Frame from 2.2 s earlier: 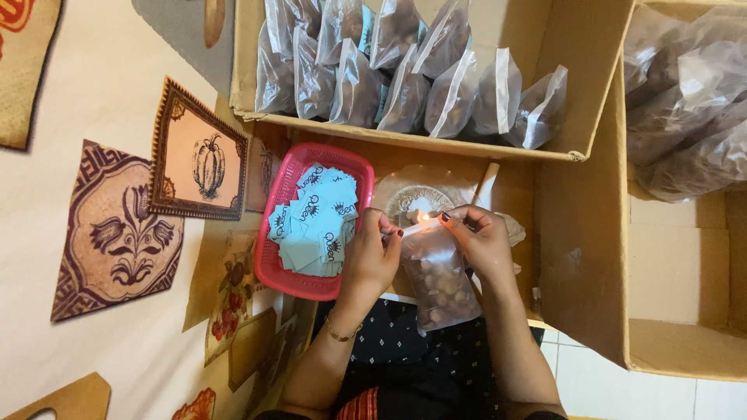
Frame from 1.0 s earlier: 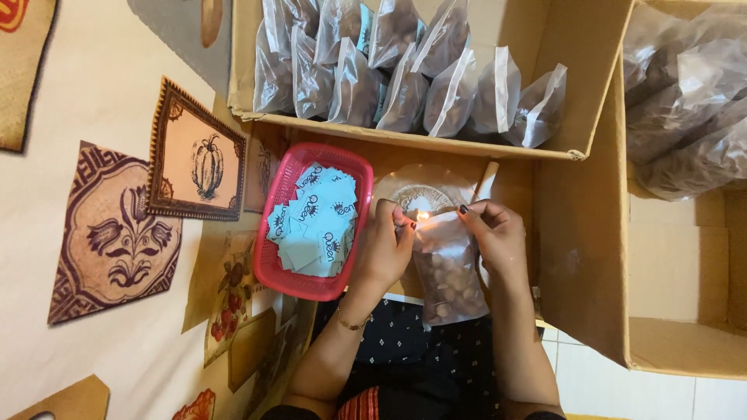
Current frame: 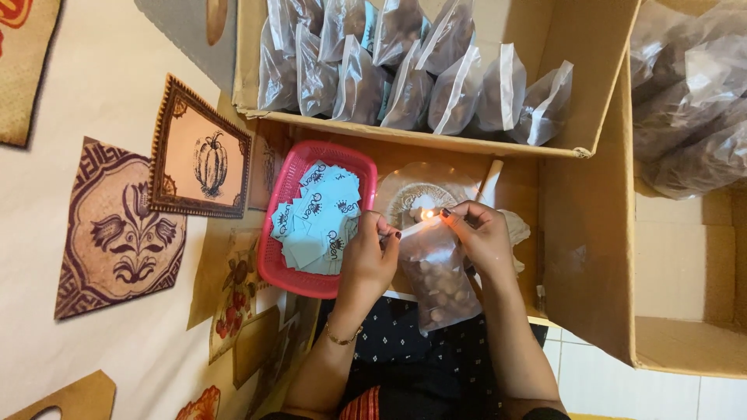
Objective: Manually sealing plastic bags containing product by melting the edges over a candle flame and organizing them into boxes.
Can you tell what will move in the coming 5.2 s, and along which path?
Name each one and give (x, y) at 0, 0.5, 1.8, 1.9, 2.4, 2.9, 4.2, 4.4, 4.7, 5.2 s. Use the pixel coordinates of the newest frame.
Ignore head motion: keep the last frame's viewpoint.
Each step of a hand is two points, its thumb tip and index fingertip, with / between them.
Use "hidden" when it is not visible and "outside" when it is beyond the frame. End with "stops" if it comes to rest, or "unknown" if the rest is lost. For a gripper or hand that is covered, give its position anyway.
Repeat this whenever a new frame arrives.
clear plastic bag of brown snacks: (440, 278) (440, 278) (458, 291) (462, 295) (463, 300) (466, 294) (443, 283) (435, 279) (423, 275) (426, 275)
left hand: (394, 239)/(386, 230) (394, 237)/(389, 229) (446, 279)/(436, 293) (450, 281)/(442, 296) (449, 293)/(441, 314) (443, 288)/(437, 306) (409, 237)/(400, 231) (401, 233)/(390, 226) (389, 230)/(377, 222) (397, 227)/(387, 220)
right hand: (444, 214)/(444, 214) (445, 220)/(444, 221) (457, 276)/(458, 263) (460, 275)/(458, 275) (462, 294)/(464, 272) (467, 300)/(480, 250) (449, 239)/(450, 236) (445, 235)/(443, 231) (433, 230)/(429, 231) (445, 232)/(441, 227)

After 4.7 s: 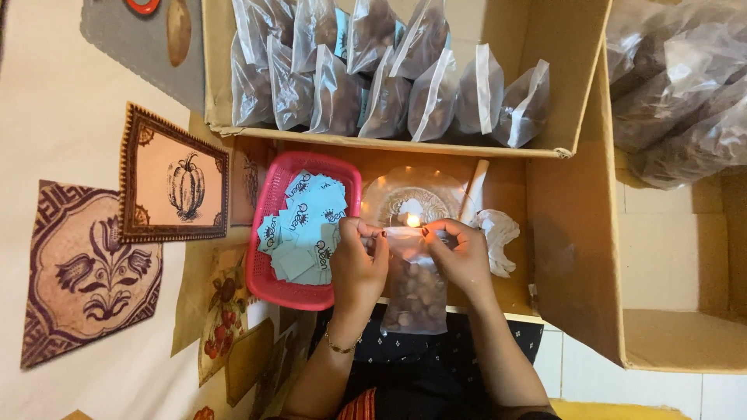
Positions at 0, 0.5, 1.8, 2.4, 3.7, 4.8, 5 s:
clear plastic bag of brown snacks: (416, 282) (420, 282) (431, 283) (426, 283) (407, 284) (418, 282) (423, 283)
left hand: (380, 239)/(367, 232) (388, 235)/(377, 229) (404, 233)/(395, 224) (398, 233)/(389, 226) (379, 238)/(364, 231) (397, 230)/(385, 221) (404, 232)/(393, 224)
right hand: (424, 236)/(420, 237) (436, 237)/(433, 232) (458, 238)/(454, 232) (449, 237)/(446, 231) (428, 234)/(425, 238) (450, 236)/(445, 232) (456, 239)/(450, 235)

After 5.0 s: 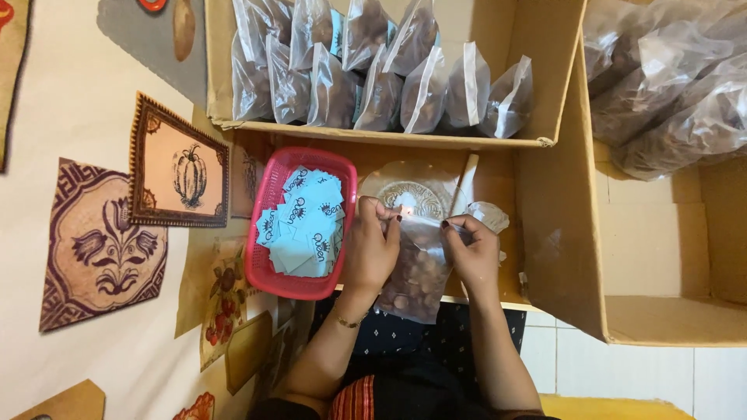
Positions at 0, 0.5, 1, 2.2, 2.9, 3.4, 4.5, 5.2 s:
clear plastic bag of brown snacks: (416, 272) (419, 272) (421, 274) (476, 398) outside outside outside outside
left hand: (396, 223)/(385, 214) (398, 221)/(388, 213) (399, 224)/(388, 212) (433, 304)/(433, 304) (467, 346)/(470, 299) (471, 381)/(468, 294) (472, 393)/(474, 299) (456, 385)/(453, 273)
right hand: (446, 230)/(441, 226) (447, 231)/(444, 228) (448, 230)/(448, 226) (495, 309)/(489, 306) (509, 331)/(501, 326) (520, 341)/(511, 335) (512, 338)/(502, 336) (491, 330)/(485, 328)

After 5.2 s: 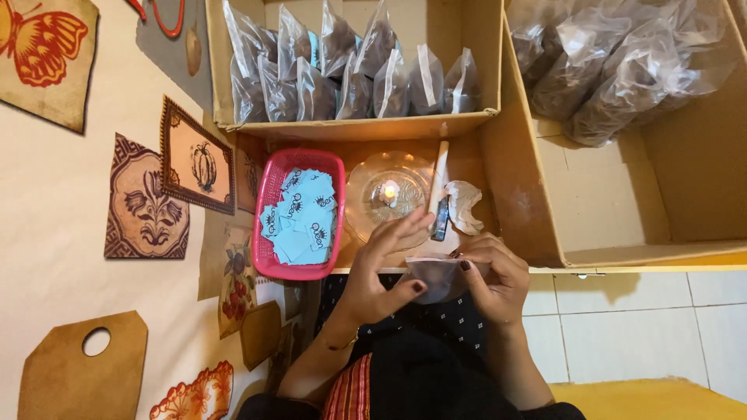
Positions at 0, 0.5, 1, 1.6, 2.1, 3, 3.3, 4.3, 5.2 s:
clear plastic bag of brown snacks: (435, 279) (417, 266) (412, 239) (419, 30) (430, 27) (349, 18) stops
clear plastic bag of brown snacks: (615, 100) (615, 100) (615, 100) (615, 100) (616, 85) (420, 254) (306, 256) (372, 263) (392, 262)
light blue Queen paper label: hidden hidden hidden hidden hidden hidden hidden (463, 215) (414, 233)
left hand: (430, 290)/(422, 210) (441, 284)/(436, 230) (410, 219)/(404, 218) (401, 34)/(397, 33) (394, 49)/(387, 28) (426, 288)/(411, 209) (323, 298)/(282, 239) (350, 287)/(364, 239) (390, 272)/(395, 266)
right hand: (462, 259)/(458, 261) (449, 253)/(445, 256) (502, 248)/(485, 238) (526, 256)/(529, 258) (595, 121)/(615, 115) (430, 325)/(416, 260) (322, 176)/(318, 164) (470, 216)/(483, 223) (413, 221)/(398, 214)

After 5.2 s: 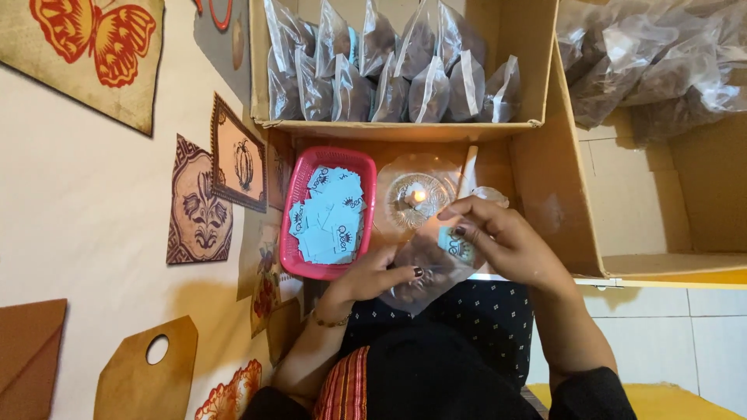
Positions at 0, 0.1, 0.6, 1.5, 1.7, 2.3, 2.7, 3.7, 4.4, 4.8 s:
clear plastic bag of brown snacks: (427, 268) (424, 267) (421, 281) (420, 261) (424, 265) (424, 272) (424, 274) (429, 283) stops
light blue Queen paper label: (456, 243) (458, 246) (449, 243) (449, 238) (449, 247) (442, 261) (444, 259) (442, 268) (436, 281) (427, 291)
left hand: (425, 278)/(425, 271) (420, 268)/(420, 273) (434, 260)/(428, 271) (422, 261)/(418, 238) (430, 276)/(425, 246) (444, 282)/(426, 236) (444, 280)/(429, 233) (438, 272)/(441, 251) (419, 253)/(431, 262) (424, 258)/(437, 257)
right hand: (455, 230)/(441, 223) (456, 229)/(443, 218) (449, 253)/(439, 229) (453, 250)/(443, 220) (454, 242)/(443, 232) (446, 242)/(435, 236) (459, 236)/(446, 239) (443, 252)/(445, 250) (451, 238)/(446, 253) (464, 248)/(462, 262)

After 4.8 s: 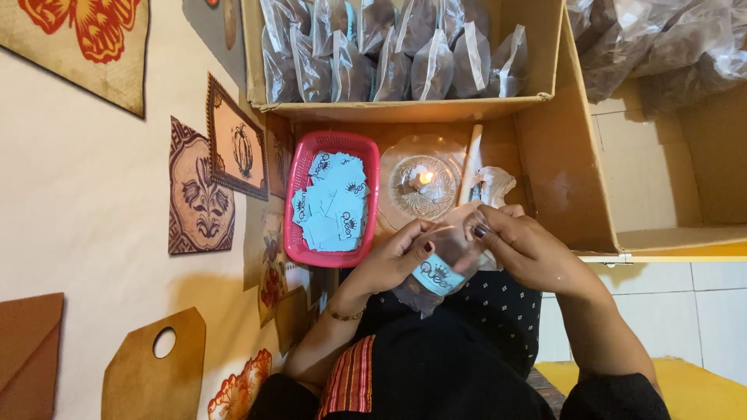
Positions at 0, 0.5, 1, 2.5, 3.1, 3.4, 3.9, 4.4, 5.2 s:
clear plastic bag of brown snacks: (440, 266) (461, 250) (463, 250) (468, 260) (458, 267) (450, 261) (452, 265) stops
left hand: (433, 242)/(446, 241) (448, 288)/(447, 226) (473, 276)/(453, 228) (467, 276)/(458, 239) (431, 248)/(436, 248) (424, 244)/(428, 240) (423, 243)/(419, 246) stops
right hand: (474, 230)/(473, 244) (582, 212)/(572, 218) (499, 218)/(491, 236) (497, 237)/(486, 242) (501, 252)/(487, 254) (497, 239)/(490, 238) (505, 244)/(497, 249) (500, 238)/(519, 236) (523, 240)/(565, 231)

